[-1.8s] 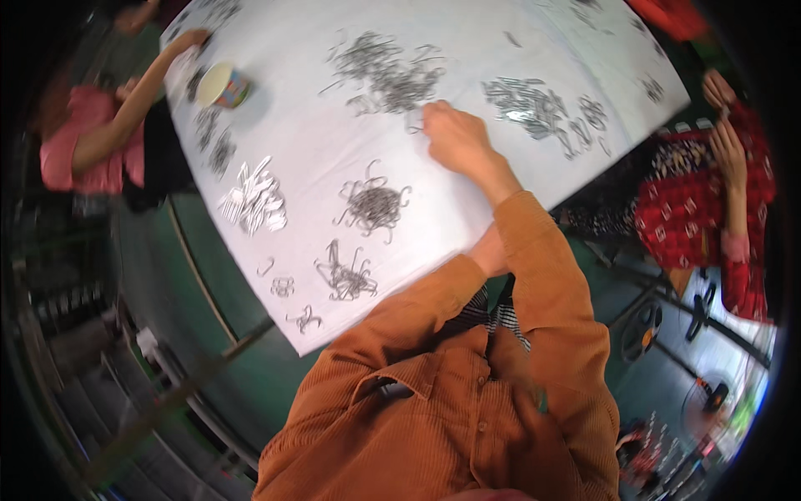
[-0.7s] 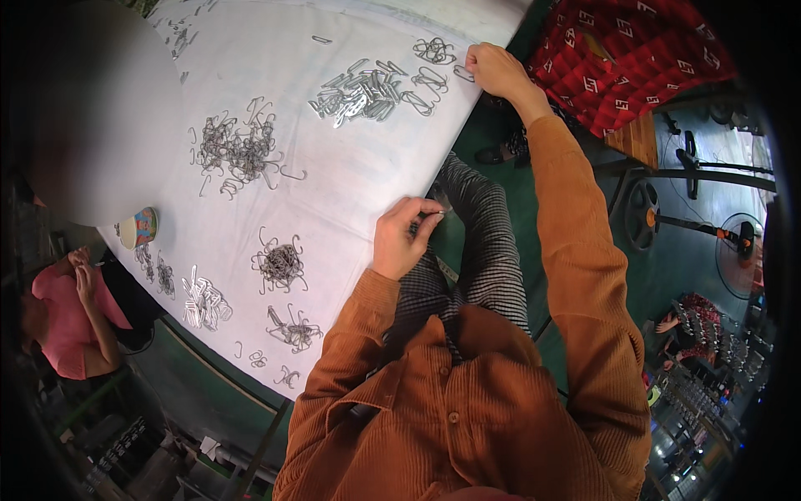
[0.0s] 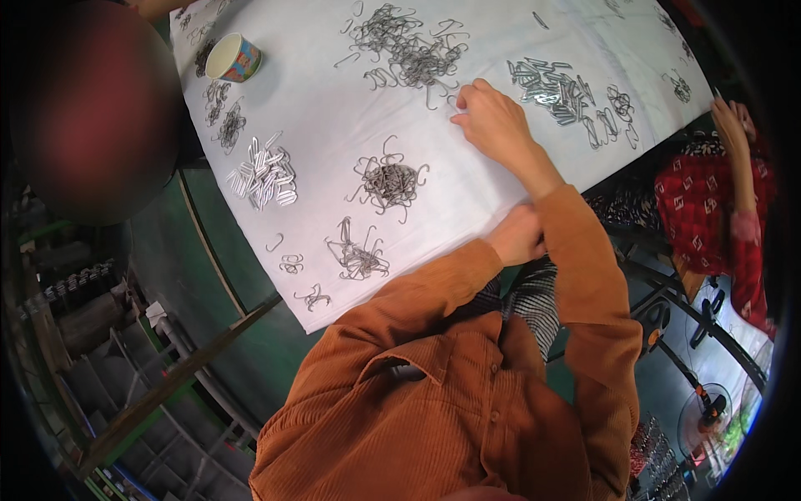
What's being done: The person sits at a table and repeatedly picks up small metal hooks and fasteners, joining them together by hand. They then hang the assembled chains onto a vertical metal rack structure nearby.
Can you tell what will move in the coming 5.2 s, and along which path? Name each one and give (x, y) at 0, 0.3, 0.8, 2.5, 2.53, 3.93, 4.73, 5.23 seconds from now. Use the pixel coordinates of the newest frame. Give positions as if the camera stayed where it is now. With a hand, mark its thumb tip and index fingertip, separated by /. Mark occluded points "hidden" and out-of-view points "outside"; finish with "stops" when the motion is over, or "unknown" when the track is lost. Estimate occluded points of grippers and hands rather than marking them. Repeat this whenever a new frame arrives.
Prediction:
metal wire hook: (451, 99) (454, 115) (494, 123) (593, 201) (592, 202) (575, 158) (568, 156) (568, 156)
left hand: (562, 237)/(567, 221) (569, 238)/(570, 219) (556, 238)/(568, 222) (552, 221)/(557, 213) stops
right hand: (468, 112)/(471, 106) (464, 118)/(467, 114) (499, 126)/(488, 120) (597, 206)/(591, 199) (597, 208)/(591, 200) (585, 155)/(586, 152) unknown

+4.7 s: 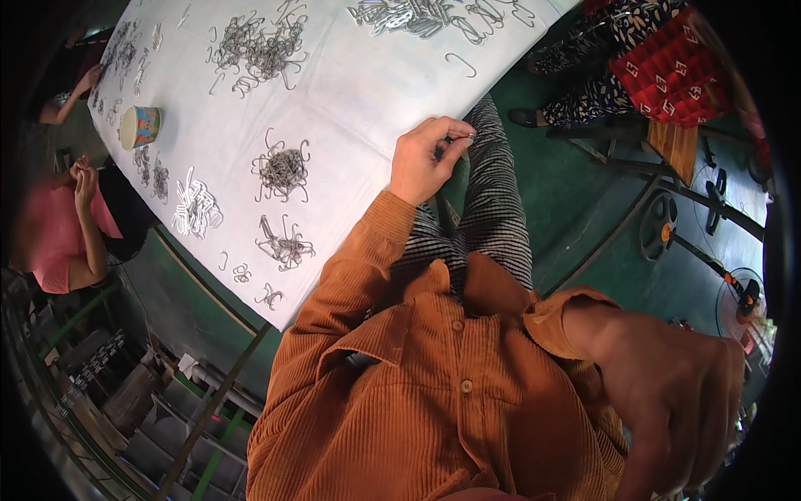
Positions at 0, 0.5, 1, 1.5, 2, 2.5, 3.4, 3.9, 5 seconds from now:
chain of linked metal hooks and clips: (451, 144) (451, 144) (457, 145) (458, 146) (457, 143) (460, 144) (470, 145) (464, 146) (472, 137)
metal wire hook: (461, 64) (461, 64) (461, 64) (461, 64) (453, 73) (483, 86) (475, 94) (466, 92) (483, 112)
left hand: (463, 140)/(468, 131) (466, 142)/(469, 133) (472, 146)/(476, 135) (473, 145)/(475, 134) (471, 145)/(473, 133) (472, 146)/(474, 135) (475, 147)/(475, 136) (467, 148)/(471, 138) (470, 143)/(463, 112)

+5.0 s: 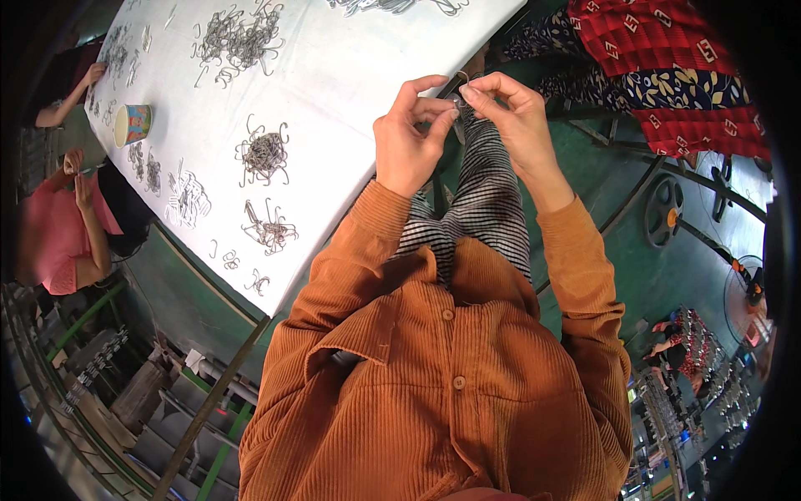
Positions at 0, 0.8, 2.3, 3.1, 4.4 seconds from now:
left hand: (449, 114)/(439, 83) (439, 88)/(444, 74) (449, 79)/(447, 67) (450, 102)/(447, 83) (462, 100)/(457, 86)
right hand: (465, 92)/(464, 91) (453, 92)/(458, 93) (474, 106)/(479, 103) (352, 36)/(347, 32) (350, 39)/(345, 40)

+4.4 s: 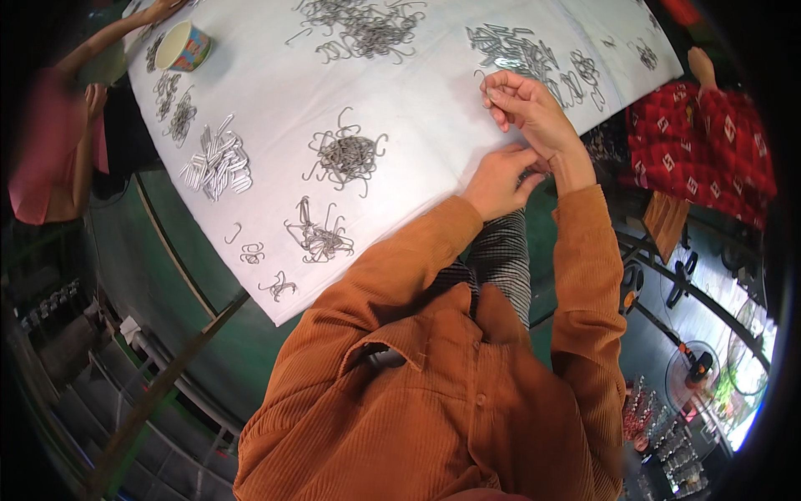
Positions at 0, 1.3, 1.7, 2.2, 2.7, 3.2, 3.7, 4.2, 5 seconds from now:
metal wire hook: (482, 83) (550, 125) (541, 119) (553, 115) stops
metal wire hook: hidden hidden hidden hidden hidden (412, 89) (432, 113) (428, 114) (434, 97)
metal wire hook: hidden hidden hidden hidden hidden (413, 86) (434, 115) (430, 84) (430, 84)
metal wire hook: hidden hidden hidden hidden hidden (403, 92) (420, 108) stops
left hand: (539, 180)/(541, 168) (530, 174)/(533, 164) (524, 168)/(529, 160) (529, 178)/(529, 158) (540, 177)/(539, 168) (540, 177)/(538, 159) stops
right hand: (488, 90)/(480, 87) (549, 132)/(542, 128) (545, 120)/(545, 113) (426, 54)/(417, 38) (385, 49)/(370, 45) (430, 65)/(415, 70) (443, 105)/(446, 101) (439, 115)/(443, 111) (452, 98)/(451, 96)

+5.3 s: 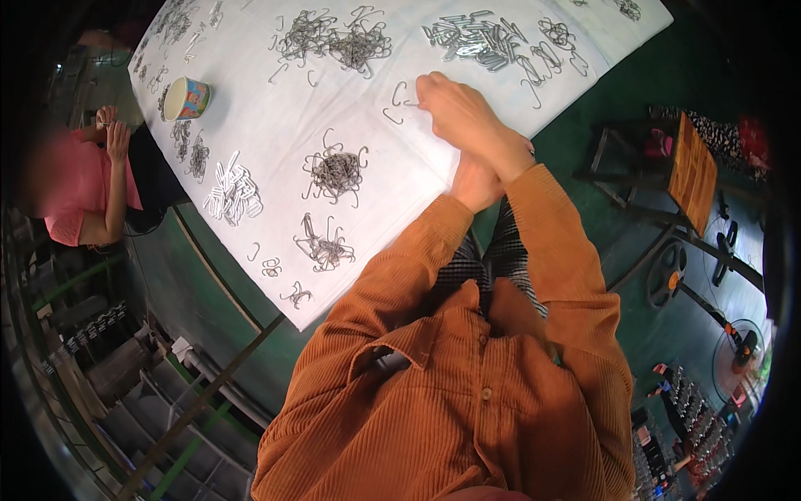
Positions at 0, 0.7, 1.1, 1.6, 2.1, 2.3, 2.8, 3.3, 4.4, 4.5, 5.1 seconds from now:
chain of linked metal hooks and clips: hidden (512, 155) (514, 150) (532, 165) (537, 178) (532, 181) (535, 179) (521, 169) hidden hidden hidden
metal wire hook: (412, 104) (534, 144) (522, 136) hidden hidden hidden hidden hidden hidden hidden hidden
flat silver metal clip: hidden hidden hidden hidden (437, 50) (438, 48) (528, 139) (528, 146) hidden hidden hidden
metal wire hook: hidden hidden hidden hidden hidden hidden hidden hidden (371, 67) (372, 69) (405, 55)
left hand: (522, 164)/(521, 150) (509, 147)/(508, 137) (507, 146)/(508, 136) (463, 83)/(462, 75) (437, 53)/(437, 43) (441, 54)/(443, 42) (524, 139)/(525, 132) (526, 141)/(524, 142) (521, 168)/(524, 145) (522, 167)/(524, 145) (530, 162)/(528, 141)
right hand: (431, 105)/(426, 98) (535, 151)/(531, 145) (523, 144)/(522, 140) (546, 150)/(546, 150) (550, 162)/(550, 162) (546, 164)/(547, 164) (543, 167)/(545, 166) (533, 163)/(535, 161) (381, 74)/(390, 69) (384, 76)/(393, 72) (413, 61)/(420, 59)

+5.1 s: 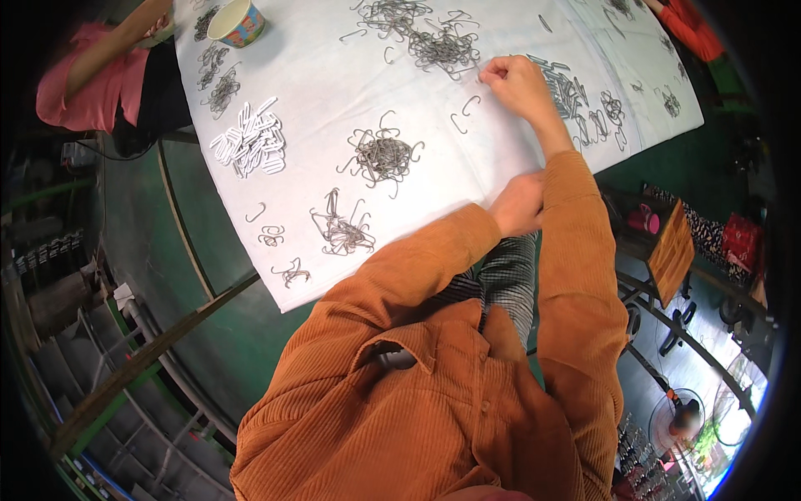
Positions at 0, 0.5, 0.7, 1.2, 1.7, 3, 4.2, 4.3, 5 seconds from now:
chain of linked metal hooks and clips: hidden hidden (530, 197) (531, 183) (544, 196) (558, 229) (554, 224) (559, 229) (543, 219)
metal wire hook: (479, 71) (491, 123) (487, 120) (539, 129) (557, 180) hidden hidden hidden hidden
flat silver metal clip: hidden hidden hidden hidden hidden (524, 87) (563, 211) (560, 218) hidden
left hand: (558, 207)/(562, 189) (545, 207)/(552, 192) (539, 204)/(538, 196) (547, 189)/(547, 182) (540, 182)/(543, 175) (525, 93)/(529, 86) (558, 218)/(565, 206) (553, 221)/(561, 213) (530, 220)/(532, 206)
right hand: (485, 80)/(490, 81) (507, 122)/(509, 118) (504, 119)/(504, 115) (549, 133)/(550, 124) (560, 186)/(557, 184) (569, 223)/(572, 225) (557, 230)/(562, 229) (572, 230)/(574, 228) (470, 101)/(461, 95)

